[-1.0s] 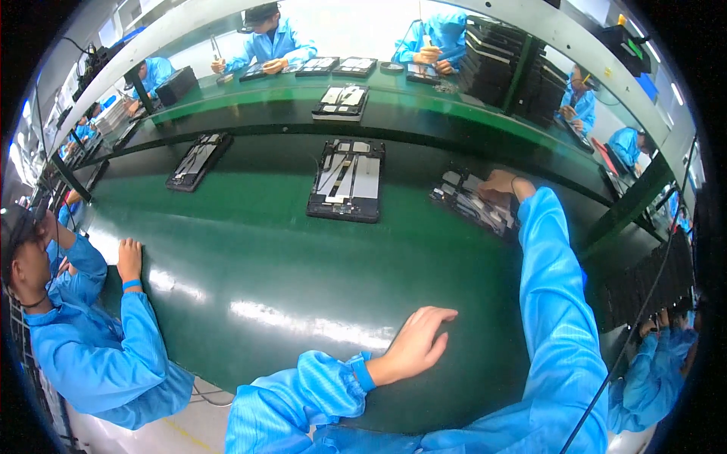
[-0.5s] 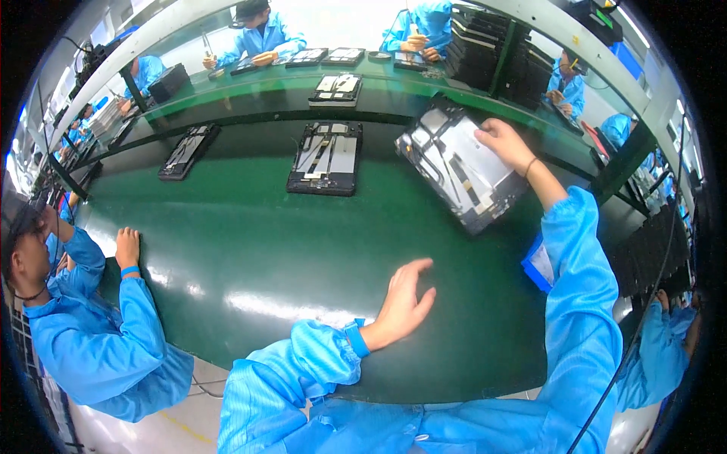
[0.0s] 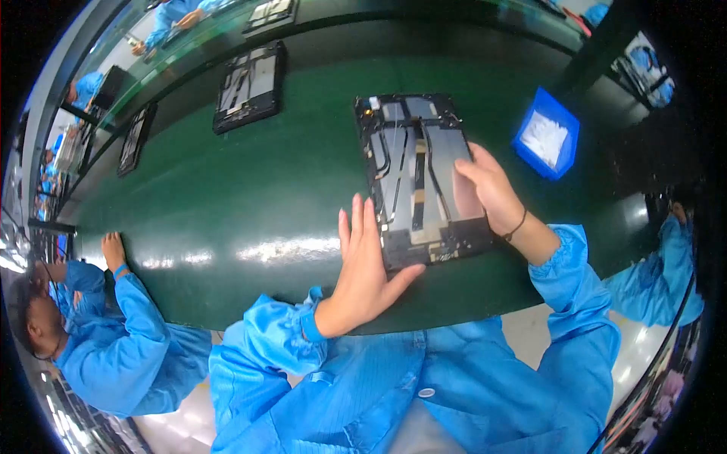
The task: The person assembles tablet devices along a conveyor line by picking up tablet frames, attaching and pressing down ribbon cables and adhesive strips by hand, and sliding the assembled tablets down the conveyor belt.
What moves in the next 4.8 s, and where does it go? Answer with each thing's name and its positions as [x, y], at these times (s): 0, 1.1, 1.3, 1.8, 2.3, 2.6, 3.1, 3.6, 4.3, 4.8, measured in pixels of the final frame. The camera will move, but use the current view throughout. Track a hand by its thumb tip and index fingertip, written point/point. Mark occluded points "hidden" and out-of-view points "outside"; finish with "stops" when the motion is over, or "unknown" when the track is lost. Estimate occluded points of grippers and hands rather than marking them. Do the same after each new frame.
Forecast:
wide black ribbon cable: [419, 187] [423, 264] [419, 278] [412, 197] [412, 176] stops
narrow black ribbon cable: [435, 182] [435, 182] [435, 182] [435, 182] [435, 182] [425, 181] [437, 182] [464, 254] [468, 276] [450, 200]
left hand: [414, 266]/[366, 200] [408, 253]/[417, 252] [406, 249]/[414, 248] [408, 201]/[405, 192] [404, 191]/[403, 163] [411, 197]/[409, 192] [435, 219]/[428, 203] [428, 245]/[441, 239] [436, 240]/[447, 236] [437, 197]/[437, 194]
right hand: [456, 157]/[449, 143] [429, 223]/[433, 216] [463, 167]/[468, 163] [469, 210]/[462, 190] [447, 208]/[440, 195] [449, 227]/[454, 221] [449, 237]/[456, 230] [454, 239]/[456, 227] [535, 133]/[538, 131] [468, 245]/[466, 235]

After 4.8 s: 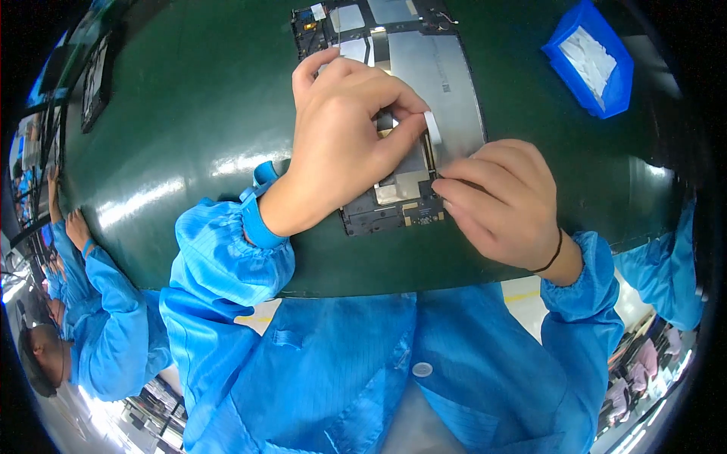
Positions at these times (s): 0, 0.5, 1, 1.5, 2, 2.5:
open tablet frame: [395, 108] [395, 108] [395, 108] [395, 108] [395, 99] [408, 86]
narrow black ribbon cable: [432, 127] [433, 133] [448, 122] [445, 127] [421, 90] [421, 90]
left hand: [413, 118]/[412, 114] [417, 123]/[410, 120] [421, 123]/[429, 114] [419, 122]/[425, 116] [408, 117]/[391, 35] [378, 128]/[317, 67]
right hand: [457, 196]/[454, 184] [462, 198]/[454, 186] [478, 193]/[464, 181] [473, 194]/[461, 181] [444, 198]/[439, 144] [470, 123]/[484, 74]

